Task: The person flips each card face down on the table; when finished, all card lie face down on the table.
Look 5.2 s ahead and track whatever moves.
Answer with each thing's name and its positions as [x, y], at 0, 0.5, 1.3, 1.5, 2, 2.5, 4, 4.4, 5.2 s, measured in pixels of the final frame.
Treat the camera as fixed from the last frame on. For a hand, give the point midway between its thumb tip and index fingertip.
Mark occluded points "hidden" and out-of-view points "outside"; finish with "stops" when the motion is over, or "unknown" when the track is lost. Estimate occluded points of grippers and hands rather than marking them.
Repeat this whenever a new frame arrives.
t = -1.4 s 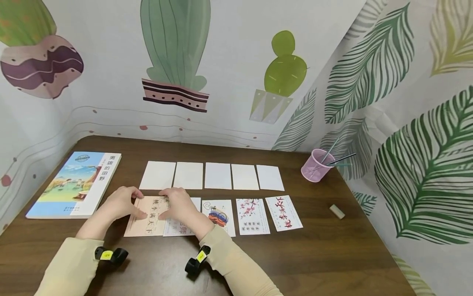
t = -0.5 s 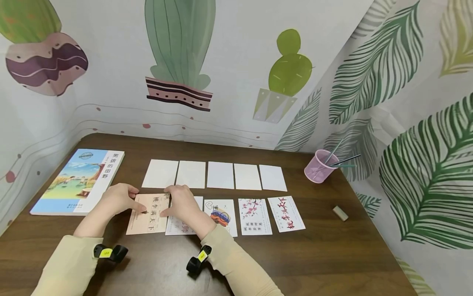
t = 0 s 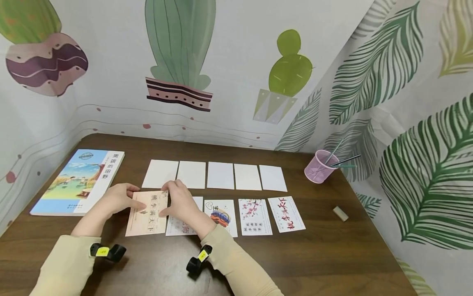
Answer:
peach card with calligraphy: [147, 213] [147, 211] [150, 203] [151, 198] [150, 195] [146, 195] [147, 211] [147, 212] [148, 215]
left hand: [141, 199] [142, 200] [143, 188] [143, 184] [154, 187] [151, 188] [137, 204] [137, 205] [149, 195]
right hand: [160, 202] [162, 196] [156, 202] [157, 197] [153, 194] [148, 198] [165, 202] [170, 199] [194, 197]

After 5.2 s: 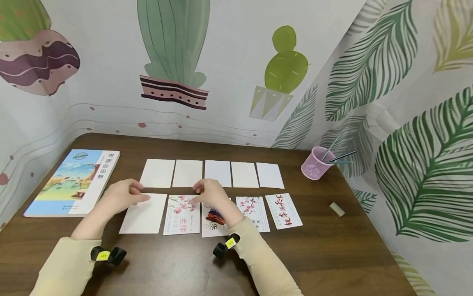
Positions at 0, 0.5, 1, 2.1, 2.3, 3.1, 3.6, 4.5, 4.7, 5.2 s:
card with pink flowers and pink lettering: [183, 215] [182, 214] [181, 211] [182, 190] [182, 190] [180, 185] [178, 187] [181, 198] [181, 204] [183, 209]
left hand: [146, 194] [178, 203] [181, 198] [170, 187] [169, 186] [183, 180] [182, 182] [170, 193] [170, 197] [171, 199]
right hand: [191, 196] [194, 203] [193, 201] [189, 190] [189, 190] [181, 188] [179, 191] [197, 183] [196, 189] [196, 193]

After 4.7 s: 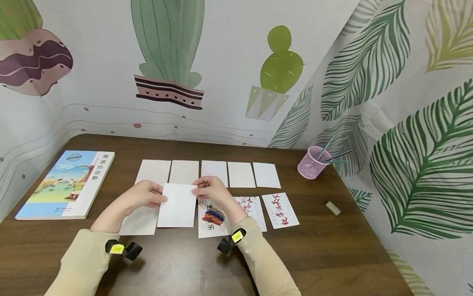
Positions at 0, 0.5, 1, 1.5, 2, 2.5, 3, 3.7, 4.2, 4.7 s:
birthday card with red and blue car: [214, 217] [214, 217] [214, 217] [214, 217] [214, 217] [214, 217] [213, 218] [214, 208] [216, 197] [214, 187]
left hand: [166, 198] [167, 200] [166, 202] [166, 202] [181, 199] [203, 204] [209, 208] [211, 200] [205, 196] [206, 187]
right hand: [192, 190] [193, 194] [193, 196] [192, 196] [209, 192] [221, 201] [217, 206] [220, 198] [229, 185] [216, 185]

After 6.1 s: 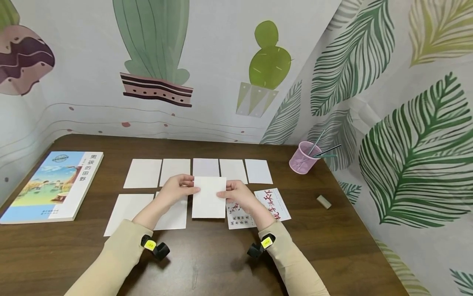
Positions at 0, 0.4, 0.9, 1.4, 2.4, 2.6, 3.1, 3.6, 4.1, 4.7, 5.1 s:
birthday card with red and blue car: [209, 197] [208, 202] [207, 205] stops
card with plum blossoms and black text: [242, 210] [242, 210] [242, 210] [242, 210] [242, 210] [242, 210] [242, 210] [242, 210] [243, 208] [245, 204] [244, 194]
left hand: [197, 184] [196, 189] [195, 193] [194, 195] [215, 192] [228, 196] [239, 204] [239, 205] [240, 204] [241, 199] [244, 186]
right hand: [217, 192] [216, 196] [220, 190] [219, 193] [249, 190] [251, 194] [250, 200] [250, 200] [251, 193] [251, 198] [251, 188]

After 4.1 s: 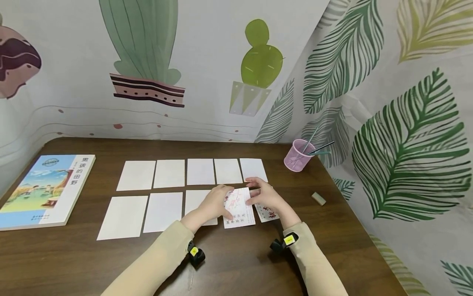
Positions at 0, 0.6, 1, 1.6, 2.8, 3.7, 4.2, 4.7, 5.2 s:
card with plum blossoms and black text: [238, 207] [240, 204] [239, 193] [235, 189] [237, 199] [234, 206] stops
left hand: [235, 204] [236, 198] [239, 185] [239, 181] [227, 189] [225, 198] [231, 191] [255, 197] [261, 202]
right hand: [246, 192] [246, 197] [246, 187] [236, 185] [248, 191] [245, 196] [263, 190] [276, 194] [274, 196]

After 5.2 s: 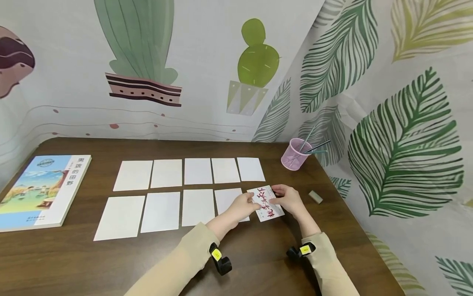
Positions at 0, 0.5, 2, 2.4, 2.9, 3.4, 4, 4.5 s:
white card with red calligraphy: [265, 203] [266, 202] [262, 192] [260, 189] [261, 191] [261, 196] [261, 200] [262, 203]
left hand: [259, 201] [258, 201] [263, 182] [264, 176] [260, 182] [255, 190] [251, 193] [248, 191]
right hand: [272, 195] [273, 191] [264, 184] [261, 183] [265, 181] [271, 183] [269, 189] [269, 191]

